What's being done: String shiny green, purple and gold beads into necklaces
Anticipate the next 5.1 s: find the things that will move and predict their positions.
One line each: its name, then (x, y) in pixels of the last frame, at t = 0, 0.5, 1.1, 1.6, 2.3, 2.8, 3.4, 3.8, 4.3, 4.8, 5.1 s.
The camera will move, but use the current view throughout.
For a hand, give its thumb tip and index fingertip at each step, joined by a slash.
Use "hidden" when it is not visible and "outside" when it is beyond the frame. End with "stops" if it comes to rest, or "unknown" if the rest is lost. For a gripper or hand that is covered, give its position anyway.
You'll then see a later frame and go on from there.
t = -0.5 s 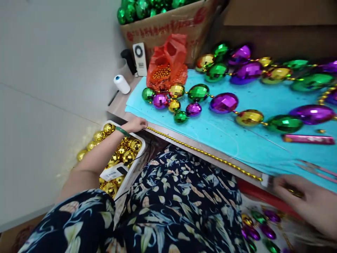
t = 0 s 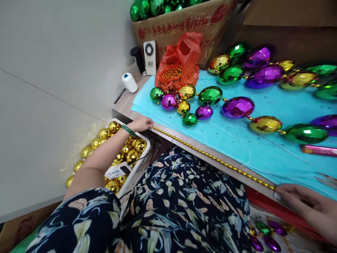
short strand of small gold beads: (208, 155) (210, 155) (199, 150) (199, 152) (200, 151) (207, 154) (199, 151) (283, 181) hidden outside outside
left hand: (151, 126)/(151, 128) (151, 127)/(152, 128) (157, 127)/(152, 129) (156, 128)/(151, 129) (156, 127)/(152, 129) (150, 127)/(150, 128) (153, 128)/(151, 129) (214, 127)/(209, 127) unknown

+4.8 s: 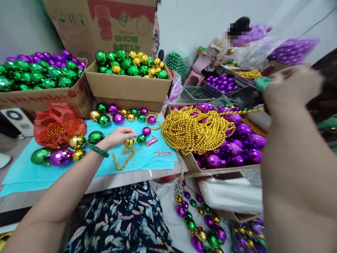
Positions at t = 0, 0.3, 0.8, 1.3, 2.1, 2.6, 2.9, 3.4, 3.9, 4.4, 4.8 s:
short strand of small gold beads: (128, 157) (127, 160) (129, 161) (129, 153) (109, 160) stops
pink thread snips: (163, 153) (163, 153) (163, 153) (163, 153) (163, 153) (161, 155) (161, 156) (155, 157) (149, 159) (160, 154) (160, 157)
long strand of small gold beads: (241, 112) (209, 119) hidden hidden hidden hidden hidden hidden hidden hidden hidden
left hand: (137, 135)/(136, 138) (132, 135)/(132, 138) (143, 141)/(140, 145) (127, 123)/(126, 127) (153, 152)/(156, 153) (144, 150)/(142, 153) (145, 150)/(143, 153) (143, 149)/(142, 152) (143, 153)/(141, 155) (141, 153)/(142, 156) (145, 160)/(150, 161)
right hand: (264, 84)/(263, 84) (215, 116)/(214, 116) (147, 137)/(149, 139) unknown

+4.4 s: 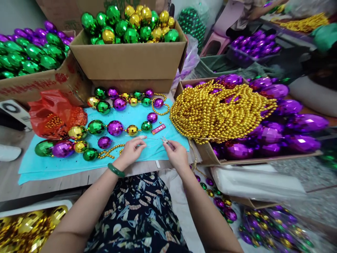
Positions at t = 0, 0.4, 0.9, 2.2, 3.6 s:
string of large green, purple and gold beads: (106, 128) (106, 128) (106, 128) (107, 129) (114, 113)
left hand: (145, 144)/(146, 148) (149, 154)/(156, 154) (145, 165)/(152, 167) (145, 169)/(150, 173) (105, 130)/(109, 132)
right hand: (164, 144)/(164, 144) (164, 123)/(161, 121) (162, 120)/(159, 118) (156, 120)/(158, 123) unknown

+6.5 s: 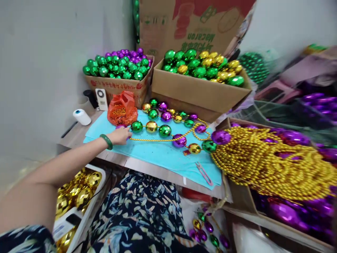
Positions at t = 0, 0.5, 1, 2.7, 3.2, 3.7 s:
short strand of small gold beads: (158, 141) (166, 144) (137, 142) stops
string of large green, purple and gold beads: (172, 136) (178, 137) (176, 140) (177, 129) (163, 124) (175, 135)
left hand: (127, 142)/(130, 141) (218, 92)/(220, 96) (177, 124)/(174, 127) (160, 133)/(160, 135) (149, 128)/(149, 130) (174, 108)/(174, 112)

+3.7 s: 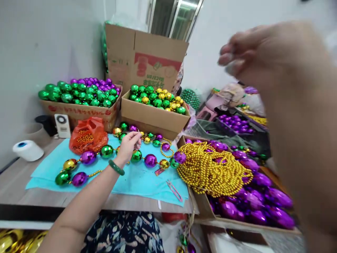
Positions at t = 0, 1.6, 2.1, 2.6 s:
string of large green, purple and gold beads: (143, 159) (144, 158) (138, 155) (136, 154)
left hand: (140, 134)/(141, 136) (180, 157)/(179, 158) (166, 143)/(163, 146) (158, 140)/(157, 142)

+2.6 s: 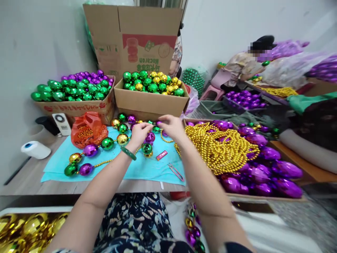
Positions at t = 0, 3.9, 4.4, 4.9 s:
short strand of small gold beads: (103, 163) (103, 163) (103, 163) (119, 159)
string of large green, purple and gold beads: (132, 143) (151, 136) (140, 128) (144, 143)
left hand: (153, 126)/(153, 129) (145, 149)/(146, 150) (130, 143)/(132, 145) (126, 126)/(128, 129)

